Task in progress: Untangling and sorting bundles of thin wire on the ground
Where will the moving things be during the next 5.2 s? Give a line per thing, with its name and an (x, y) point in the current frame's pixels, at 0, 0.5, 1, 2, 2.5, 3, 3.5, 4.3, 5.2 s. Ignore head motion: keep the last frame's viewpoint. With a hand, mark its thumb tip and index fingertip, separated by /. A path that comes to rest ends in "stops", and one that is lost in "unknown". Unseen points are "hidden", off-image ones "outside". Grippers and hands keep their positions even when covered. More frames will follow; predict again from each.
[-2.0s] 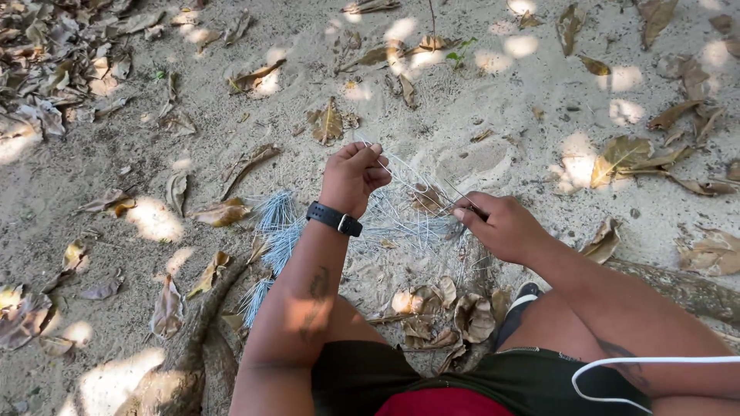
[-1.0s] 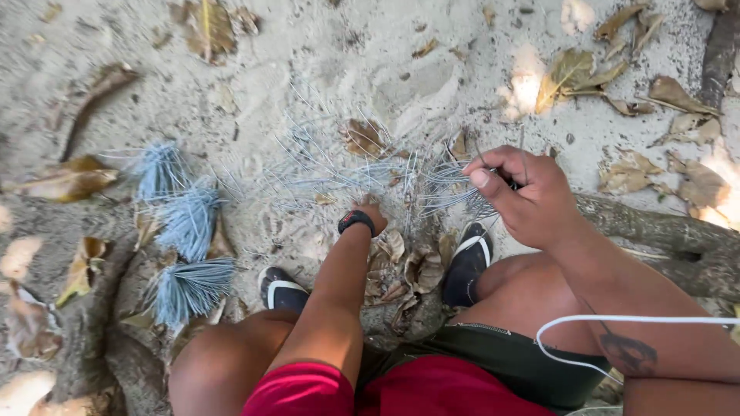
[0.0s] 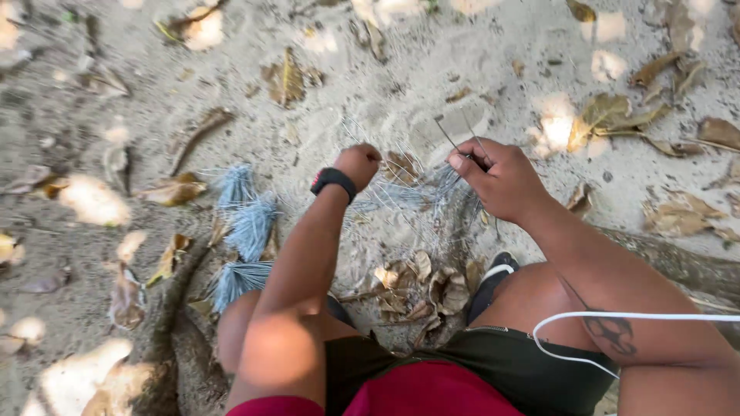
bundle of thin wires on a U-shaped wire: (446, 183) (431, 198) (438, 200) (435, 182) (432, 176) (424, 176) (413, 197) (406, 208) (433, 188)
thin bent wire strand: (393, 168) (407, 139) (422, 166) hidden hidden hidden hidden hidden hidden
thin bent wire strand: hidden hidden hidden hidden (386, 180) (373, 160) (373, 158) (413, 180) hidden
left hand: (372, 163)/(378, 161) (382, 145)/(384, 126) (404, 163)/(407, 147) (377, 219)/(374, 209) (371, 219)/(370, 212) (348, 167)/(346, 168) (365, 157)/(372, 122) (407, 199)/(407, 183) (359, 183)/(355, 184)
right hand: (460, 155)/(452, 159) (435, 185)/(428, 171) (443, 186)/(432, 171) (458, 175)/(448, 171) (452, 170)/(442, 166) (438, 161)/(433, 156) (426, 178)/(418, 174) (420, 194)/(419, 183) (456, 180)/(449, 175)

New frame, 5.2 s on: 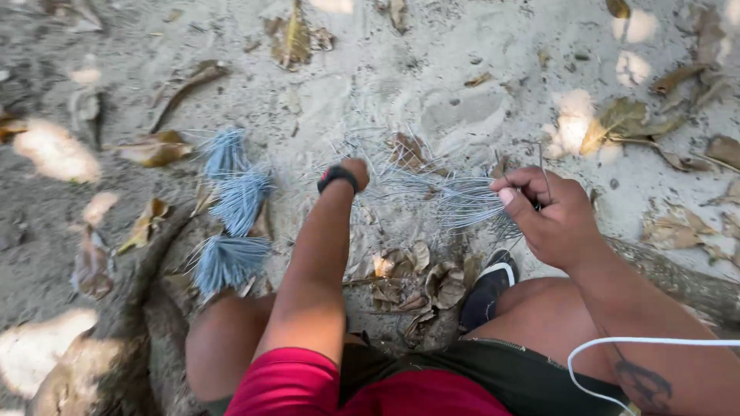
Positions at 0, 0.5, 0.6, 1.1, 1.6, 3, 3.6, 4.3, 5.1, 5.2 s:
bundle of thin wires on a U-shaped wire: (476, 200) (493, 179) (488, 175) (460, 175) (457, 194) (447, 192) (475, 188) (470, 182) (458, 201) (457, 201)
thin bent wire strand: hidden hidden hidden hidden (362, 147) (414, 181) hidden hidden hidden hidden
left hand: (366, 174)/(361, 175) (372, 204)/(368, 206) (372, 203)/(375, 200) (336, 142)/(340, 153) (364, 126)/(366, 126) (391, 195)/(402, 173) (364, 231)/(357, 228) (360, 209)/(365, 200) (340, 150)/(347, 143) (338, 141)/(347, 133)
right hand: (507, 193)/(498, 186) (522, 173)/(516, 161) (515, 169)/(508, 159) (485, 161)/(475, 155) (484, 175)/(476, 168) (473, 187)/(468, 136) (508, 179)/(502, 166) (499, 172)/(493, 162) (482, 189)/(474, 178) (481, 186)/(473, 175)

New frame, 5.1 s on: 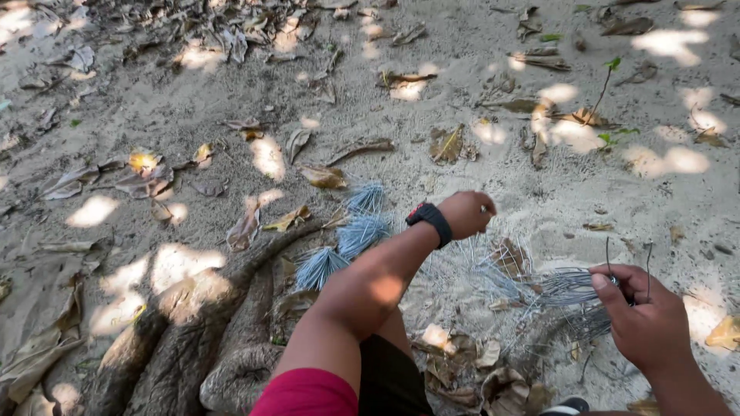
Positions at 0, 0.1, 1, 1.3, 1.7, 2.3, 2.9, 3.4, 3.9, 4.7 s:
bundle of thin wires on a U-shaped wire: (573, 289) (572, 288) (563, 292) (550, 299) (559, 287) (570, 283) (542, 284) (549, 278) (562, 290) (613, 315)
thin bent wire strand: (490, 231) (493, 223) (514, 213) (526, 227) (546, 249) (520, 255) (486, 181) (539, 220) hidden hidden
left hand: (485, 218)/(491, 217) (489, 209)/(496, 208) (500, 207)/(503, 204) (510, 209)/(511, 206) (523, 235)/(527, 231) (506, 248)/(505, 248) (479, 169)/(482, 168) (511, 198)/(507, 206) (512, 261)/(493, 261) (445, 283)/(448, 270)
right hand: (601, 285)/(595, 276) (601, 283)/(595, 273) (588, 285)/(582, 278) (562, 280)/(557, 276) (577, 274)/(569, 266) (617, 281)/(616, 252) (559, 277)/(557, 257) (567, 276)/(581, 236) (607, 291)/(602, 283) (669, 324)/(667, 318)

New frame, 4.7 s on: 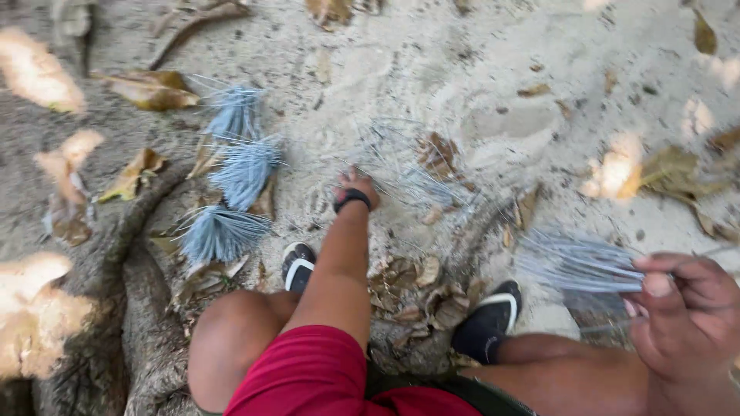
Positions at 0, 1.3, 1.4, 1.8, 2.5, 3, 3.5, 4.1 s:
bundle of thin wires on a U-shaped wire: (584, 266) (501, 272) (490, 280) (512, 273) (544, 253) (581, 272) (586, 261) (561, 249)
thin bent wire strand: hidden hidden (420, 126) (482, 163) hidden hidden hidden hidden
left hand: (370, 199)/(369, 178) (373, 111)/(376, 100) (361, 90)/(363, 77) (446, 138)/(447, 115) (432, 195)/(424, 188) (395, 253)/(403, 226) (398, 239)/(391, 221) (405, 187)/(384, 161)
right hand: (654, 282)/(649, 268) (535, 258)/(525, 243) (519, 265)/(509, 248) (558, 256)/(566, 202) (603, 246)/(600, 222) (647, 289)/(659, 273) (652, 266)/(655, 253) (615, 239)/(626, 223)

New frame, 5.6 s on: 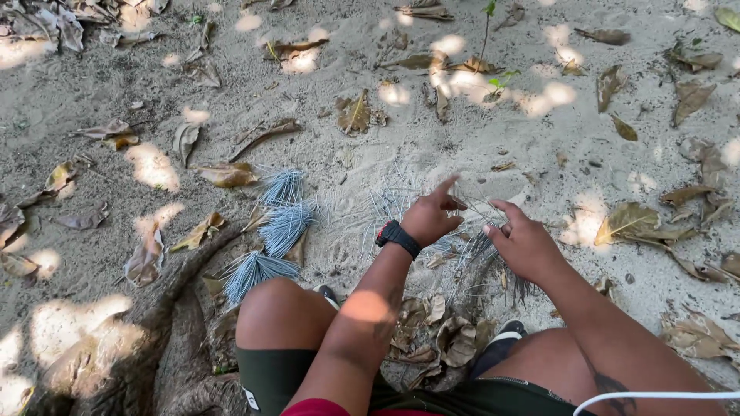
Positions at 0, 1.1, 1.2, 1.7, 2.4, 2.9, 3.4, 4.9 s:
bundle of thin wires on a U-shaped wire: (483, 257) (501, 254) (499, 254) (499, 257) (507, 249) (542, 267) (550, 275) (503, 237)
thin bent wire strand: (474, 208) (472, 190) (470, 192) (470, 215) hidden hidden hidden hidden
left hand: (458, 221)/(456, 179) (454, 184)/(459, 171) (453, 181)/(457, 169) (474, 192)/(481, 177) (482, 210)/(487, 187) (420, 301)/(420, 285) (423, 291)/(425, 268) (417, 251)/(412, 249)
right hand: (490, 231)/(495, 208) (512, 235)/(516, 233) (514, 235)/(516, 234) (512, 237)/(514, 237) (529, 231)/(525, 205) (569, 250)/(563, 243) (583, 265)/(576, 258) (522, 219)/(517, 215)

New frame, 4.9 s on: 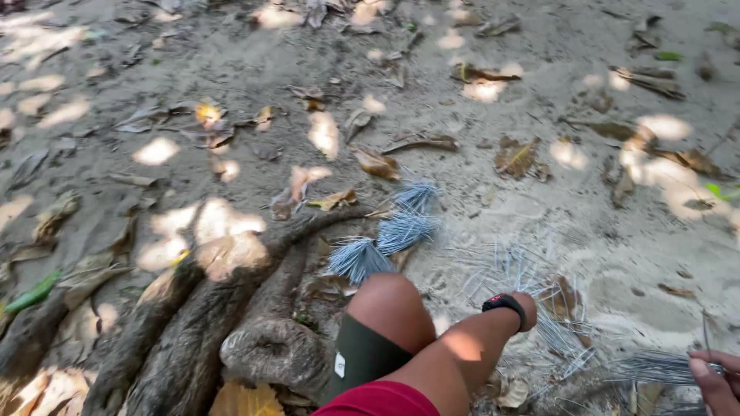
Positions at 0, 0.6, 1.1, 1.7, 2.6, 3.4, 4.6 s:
bundle of thin wires on a U-shaped wire: (657, 369) (661, 380) (659, 388) (637, 387) (716, 399) outside (646, 383)
left hand: (531, 318)/(524, 313) (542, 327)/(548, 325) (625, 326)/(634, 314) (637, 293)/(654, 292) (539, 289)/(544, 281) (514, 341)/(510, 329) (613, 270)/(625, 258)
right hand: (698, 365)/(691, 356) (695, 372)/(695, 366) (685, 385)/(684, 382) (665, 385)/(663, 377) outside outside (675, 385)/(672, 378)

